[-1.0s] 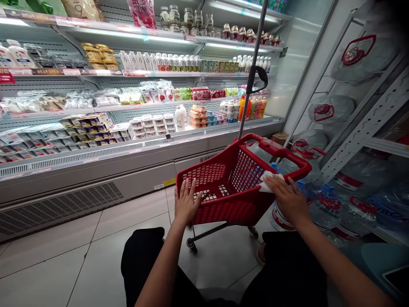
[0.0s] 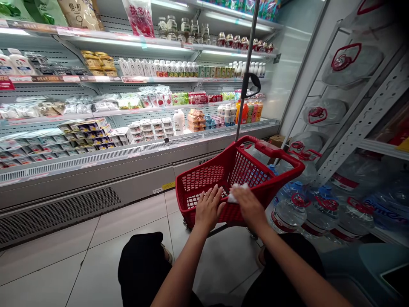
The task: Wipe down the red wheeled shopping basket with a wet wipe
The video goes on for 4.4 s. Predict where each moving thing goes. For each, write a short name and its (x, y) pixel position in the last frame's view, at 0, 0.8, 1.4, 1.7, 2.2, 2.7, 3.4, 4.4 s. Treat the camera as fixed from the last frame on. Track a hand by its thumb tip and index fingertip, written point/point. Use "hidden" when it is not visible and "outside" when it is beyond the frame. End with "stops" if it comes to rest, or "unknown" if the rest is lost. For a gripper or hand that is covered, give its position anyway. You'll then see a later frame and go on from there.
red wheeled shopping basket: (231, 186) (229, 182) (223, 181) (220, 182) (219, 181) (220, 182) (220, 178) (223, 176)
white wet wipe: (237, 192) (231, 191) (231, 185) (222, 199) (246, 177) (240, 183) (230, 188) (241, 184)
left hand: (224, 203)/(224, 187) (226, 204)/(223, 185) (219, 201)/(215, 184) (226, 206)/(217, 186) (226, 207)/(218, 187) (215, 215)/(209, 190) (216, 214)/(207, 190) (207, 207)/(206, 189)
right hand: (243, 201)/(232, 187) (233, 204)/(223, 190) (240, 194)/(230, 181) (224, 204)/(217, 200) (253, 183)/(243, 173) (251, 192)/(237, 183) (243, 197)/(227, 187) (245, 192)/(233, 182)

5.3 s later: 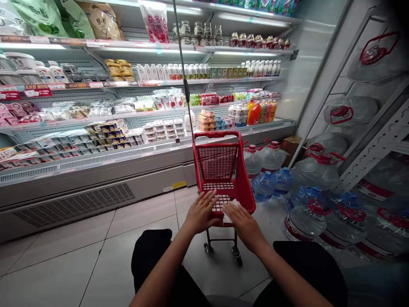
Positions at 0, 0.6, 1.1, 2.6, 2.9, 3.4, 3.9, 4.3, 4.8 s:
red wheeled shopping basket: (221, 177) (220, 175) (216, 177) (217, 178) (217, 177) (217, 178) (223, 181) (229, 183) (230, 183)
white wet wipe: (230, 211) (229, 213) (263, 201) hidden (267, 194) (253, 202) (260, 196) (255, 193) (248, 192)
left hand: (218, 220)/(220, 195) (231, 222)/(229, 194) (238, 220)/(236, 195) (232, 197)/(240, 185) (223, 192)/(224, 181) (231, 193)/(229, 180) (240, 197)/(239, 183) (222, 188)/(221, 179) (218, 188)/(220, 174)
right hand: (236, 219)/(223, 207) (232, 217)/(224, 206) (271, 205)/(265, 203) unknown

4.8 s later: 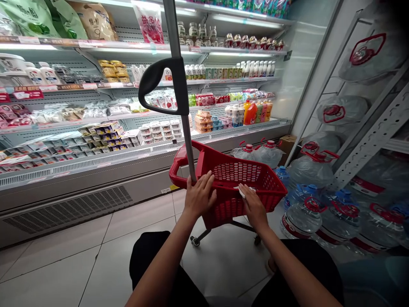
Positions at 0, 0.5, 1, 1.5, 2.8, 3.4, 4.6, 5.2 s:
red wheeled shopping basket: (226, 184) (228, 182) (228, 181) (227, 183) (219, 178) (216, 178) stops
white wet wipe: (244, 192) (219, 183) (221, 191) (264, 193) (242, 192) (246, 205) (233, 206) (234, 205)
left hand: (214, 190)/(216, 175) (216, 191)/(215, 173) (216, 194)/(219, 177) (214, 198)/(221, 182) (220, 201)/(226, 181) (221, 196)/(223, 184) (213, 204)/(215, 192) (216, 199)/(215, 185)
right hand: (244, 198)/(238, 185) (221, 196)/(214, 183) (225, 194)/(220, 180) (264, 197)/(257, 187) (246, 196)/(239, 186) (255, 225)/(241, 212) (248, 220)/(233, 209) (249, 217)/(230, 202)

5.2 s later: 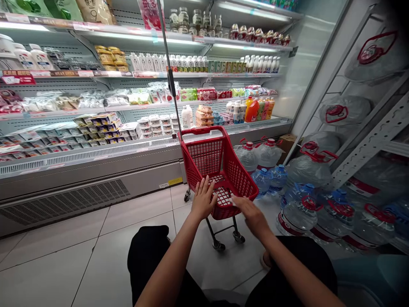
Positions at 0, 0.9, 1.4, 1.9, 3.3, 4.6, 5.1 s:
red wheeled shopping basket: (216, 173) (219, 177) (223, 176) (224, 179) (222, 180) (220, 178) (215, 178)
white wet wipe: (235, 201) (225, 206) (216, 202) (232, 185) (244, 177) (246, 171) (214, 201)
left hand: (216, 195)/(216, 181) (213, 202)/(211, 186) (219, 208)/(211, 187) (214, 201)/(211, 185) (224, 205)/(220, 186) (209, 211)/(200, 192) (206, 224)/(203, 194)
right hand: (249, 213)/(231, 199) (237, 215)/(222, 208) (224, 215)/(211, 206) (244, 200)/(230, 188) (253, 192)/(240, 177) (254, 184)/(243, 170) (231, 214)/(212, 206)

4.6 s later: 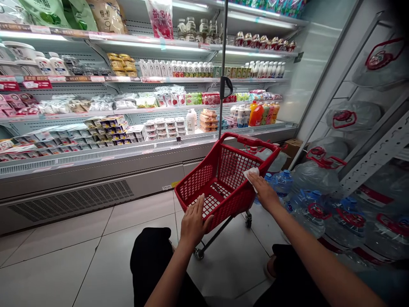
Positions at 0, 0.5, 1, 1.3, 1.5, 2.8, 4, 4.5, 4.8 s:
red wheeled shopping basket: (224, 182) (220, 181) (216, 177) (215, 177) (217, 177) (218, 174) (215, 180) (221, 184) (222, 182)
white wet wipe: (251, 175) (218, 204) (226, 192) (233, 206) (242, 197) (242, 206) (263, 197) (256, 194) (230, 195)
left hand: (212, 215)/(204, 195) (209, 228)/(207, 197) (219, 218)/(209, 191) (216, 221)/(218, 198) (209, 213)/(211, 194) (237, 212)/(233, 191) (220, 194)/(219, 181) (216, 186)/(214, 175) (229, 192)/(222, 175)
right hand: (259, 189)/(247, 174) (234, 218)/(216, 209) (236, 208)/(222, 192) (246, 224)/(229, 209) (247, 210)/(239, 195) (241, 220)/(238, 203) (255, 206)/(256, 191) (251, 203)/(248, 189) (229, 200)/(225, 184)

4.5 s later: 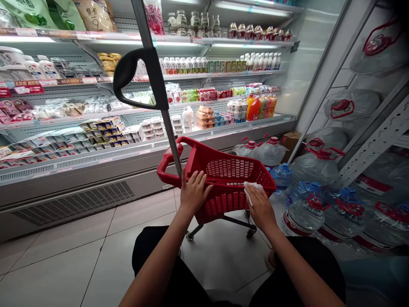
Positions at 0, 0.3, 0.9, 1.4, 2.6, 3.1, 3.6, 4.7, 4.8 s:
white wet wipe: (252, 189) (226, 191) (250, 193) (238, 194) (225, 192) (264, 200) (249, 200) (235, 208) (234, 210)
left hand: (211, 183)/(209, 173) (224, 188)/(217, 172) (230, 199)/(225, 177) (223, 196)/(220, 178) (219, 192)/(214, 176) (217, 192)/(212, 177) (217, 194)/(221, 180) (226, 199)/(223, 186) (224, 203)/(223, 189)
right hand: (247, 198)/(244, 184) (226, 196)/(221, 181) (248, 197)/(244, 183) (241, 201)/(234, 186) (227, 198)/(220, 184) (261, 202)/(255, 192) (253, 206)/(244, 189) (241, 226)/(229, 205) (240, 233)/(225, 211)

